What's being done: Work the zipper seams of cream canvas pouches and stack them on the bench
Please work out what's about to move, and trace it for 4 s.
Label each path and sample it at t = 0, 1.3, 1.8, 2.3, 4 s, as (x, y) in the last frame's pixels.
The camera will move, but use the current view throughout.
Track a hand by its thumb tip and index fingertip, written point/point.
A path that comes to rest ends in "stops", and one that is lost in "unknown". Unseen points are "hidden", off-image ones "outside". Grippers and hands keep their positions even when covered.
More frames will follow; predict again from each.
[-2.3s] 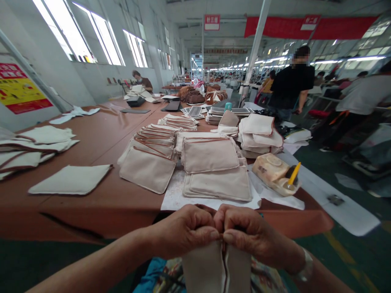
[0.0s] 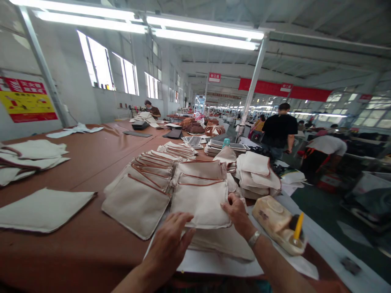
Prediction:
cream canvas pouch with brown zipper: hidden (211, 177) (204, 177) (215, 179) (217, 90)
cream canvas pouch with brown zipper: (200, 203) (194, 192) (194, 196) (195, 202) (209, 232)
left hand: (191, 229)/(194, 221) (186, 200)/(190, 191) unknown
right hand: (222, 202)/(224, 204) (224, 165)/(224, 164) (205, 174)/(203, 171) (229, 200)/(226, 190) (238, 81)/(236, 73)

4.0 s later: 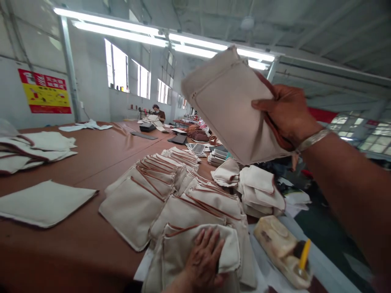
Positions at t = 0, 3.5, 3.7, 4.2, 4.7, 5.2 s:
cream canvas pouch with brown zipper: (235, 107) outside outside hidden hidden hidden
cream canvas pouch with brown zipper: (211, 248) (192, 214) stops
left hand: (224, 278)/(225, 242) (198, 266)/(200, 237) outside unknown
right hand: (257, 102)/(255, 94) outside outside unknown

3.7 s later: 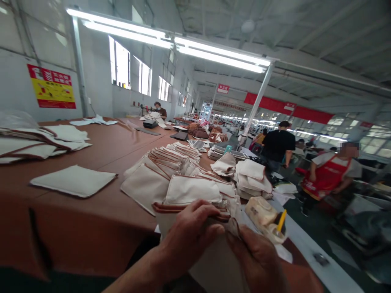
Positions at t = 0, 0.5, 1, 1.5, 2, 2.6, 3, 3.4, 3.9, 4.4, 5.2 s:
cream canvas pouch with brown zipper: (205, 248) outside outside outside outside outside outside outside outside outside outside
left hand: (219, 227)/(221, 216) outside outside outside (206, 280)/(199, 288) outside (189, 286)/outside (199, 285)/(201, 287) (206, 276)/(201, 288) (202, 264)/(200, 275) (215, 279)/(205, 279)
right hand: (229, 234)/(226, 241) outside outside/(231, 282) (213, 284)/outside (229, 291)/(223, 288) outside outside outside/(213, 292) (217, 271)/(215, 288) (209, 277)/(214, 289) (213, 272)/(214, 288)

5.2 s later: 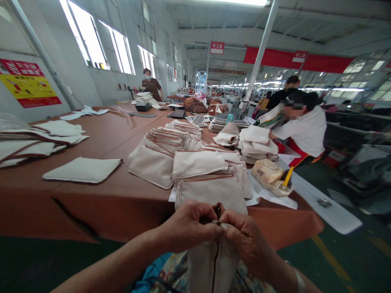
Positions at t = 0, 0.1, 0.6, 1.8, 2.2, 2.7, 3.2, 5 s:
cream canvas pouch with brown zipper: (212, 259) (212, 259) (213, 257) (220, 267) (223, 272) (225, 266) (228, 270) (235, 216)
left hand: (223, 231)/(214, 232) (220, 230)/(214, 233) (215, 230)/(214, 232) (221, 243)/(216, 244) (227, 258)/(219, 239) (218, 233)/(215, 238) (222, 237)/(222, 243) unknown
right hand: (221, 225)/(224, 237) (222, 226)/(224, 237) (220, 229)/(221, 230) (229, 237)/(237, 254) (229, 234)/(233, 243) (226, 230)/(226, 243) (227, 235)/(227, 244) (230, 235)/(236, 239)

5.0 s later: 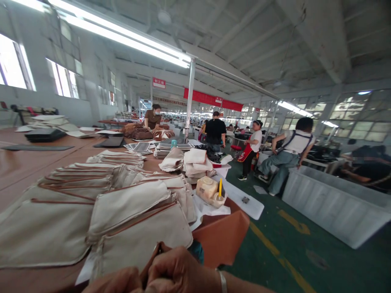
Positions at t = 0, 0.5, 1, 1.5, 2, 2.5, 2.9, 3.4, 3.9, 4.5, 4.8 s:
cream canvas pouch with brown zipper: (156, 265) (143, 292) outside outside outside outside outside outside outside outside outside
right hand: outside (163, 273)/(160, 248) outside/(157, 292) (135, 288)/(130, 289) (138, 277)/(142, 292) (141, 276)/(144, 291) (134, 279)/(145, 287) (139, 286)/(147, 290) (150, 287)/outside outside outside

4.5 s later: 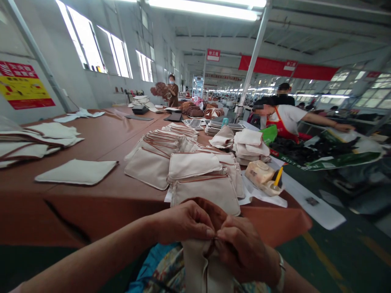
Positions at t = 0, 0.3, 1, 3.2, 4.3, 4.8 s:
cream canvas pouch with brown zipper: (206, 259) (212, 263) (214, 260) (206, 187) (206, 187) hidden
cream canvas pouch with brown zipper: (194, 166) (194, 166) (194, 166) (193, 156) (181, 126) (246, 203)
left hand: (220, 236)/(212, 244) (214, 240)/(209, 245) (215, 222)/(199, 236) (190, 171)/(190, 163) (200, 108)/(195, 108) (233, 185)/(229, 191)
right hand: (224, 248)/(219, 246) (221, 227)/(225, 242) (223, 235)/(230, 245) unknown

